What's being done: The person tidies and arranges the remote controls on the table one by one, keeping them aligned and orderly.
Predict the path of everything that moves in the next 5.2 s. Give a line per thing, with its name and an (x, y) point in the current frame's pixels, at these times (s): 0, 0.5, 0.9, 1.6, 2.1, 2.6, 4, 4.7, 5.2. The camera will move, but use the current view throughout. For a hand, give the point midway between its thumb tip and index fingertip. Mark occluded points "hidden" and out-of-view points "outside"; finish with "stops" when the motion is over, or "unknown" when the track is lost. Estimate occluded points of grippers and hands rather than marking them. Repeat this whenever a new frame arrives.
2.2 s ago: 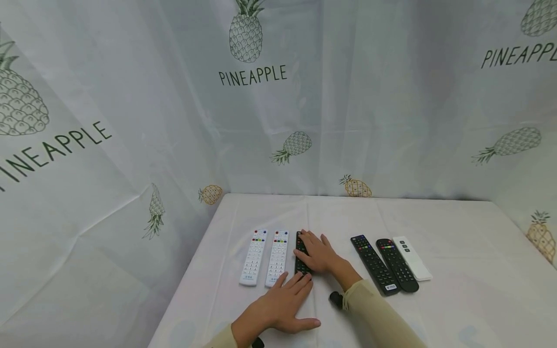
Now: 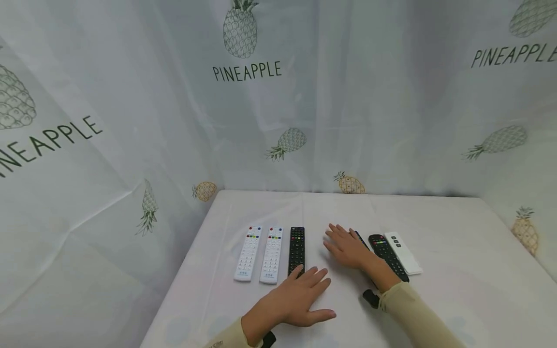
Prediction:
black rectangular remote with white label: (366, 259) (368, 262) (368, 262) (366, 261) (363, 263) (358, 262) (338, 260) (330, 258) (325, 258)
left hand: (336, 302) (380, 330) (389, 326) (390, 319) (386, 321) unknown
right hand: (328, 240) (352, 247) (350, 247) (348, 246) (348, 247) (344, 247) (329, 247) (322, 245) (320, 244)

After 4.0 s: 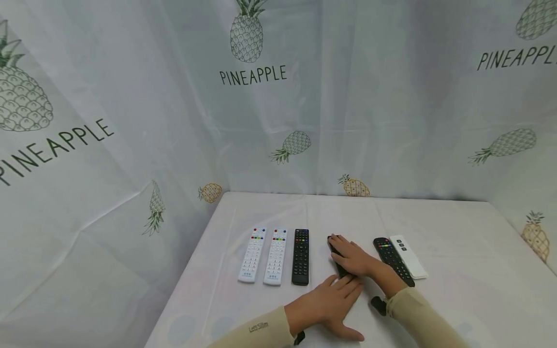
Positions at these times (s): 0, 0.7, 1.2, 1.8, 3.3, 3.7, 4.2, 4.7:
black rectangular remote with white label: (342, 262) (333, 260) (329, 260) stops
left hand: (367, 318) (355, 315) (350, 313) unknown
right hand: (333, 249) (326, 247) (324, 246) stops

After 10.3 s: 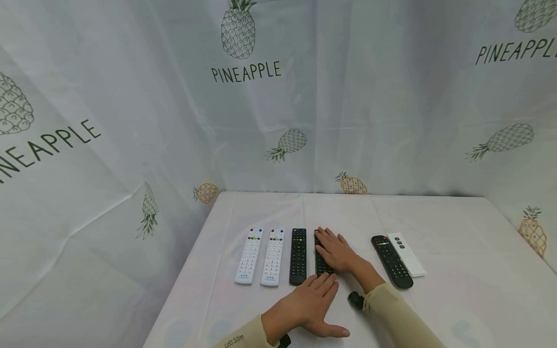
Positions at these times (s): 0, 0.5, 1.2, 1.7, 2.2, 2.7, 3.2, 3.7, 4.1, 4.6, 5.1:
black remote with rounded ends: (392, 261) (392, 261) (392, 261) (392, 261) (392, 261) (392, 261) (392, 262) (391, 263) (388, 264) (382, 266) (376, 265)

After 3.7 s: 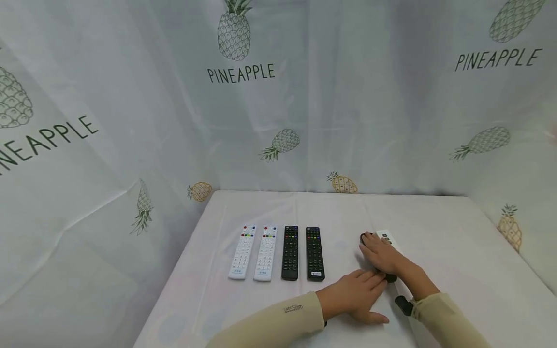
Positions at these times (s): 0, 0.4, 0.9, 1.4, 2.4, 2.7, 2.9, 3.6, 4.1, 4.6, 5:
black remote with rounded ends: (379, 257) (376, 259) (370, 260) (364, 259) (351, 256) (347, 256) (345, 254) (340, 253) stops
left hand: (393, 309) (394, 308) (395, 309) (391, 308) (375, 306) (369, 303) (368, 302) unknown
right hand: (365, 245) (362, 246) (357, 248) (355, 248) (345, 244) (341, 243) (340, 242) (336, 239) (335, 238) unknown

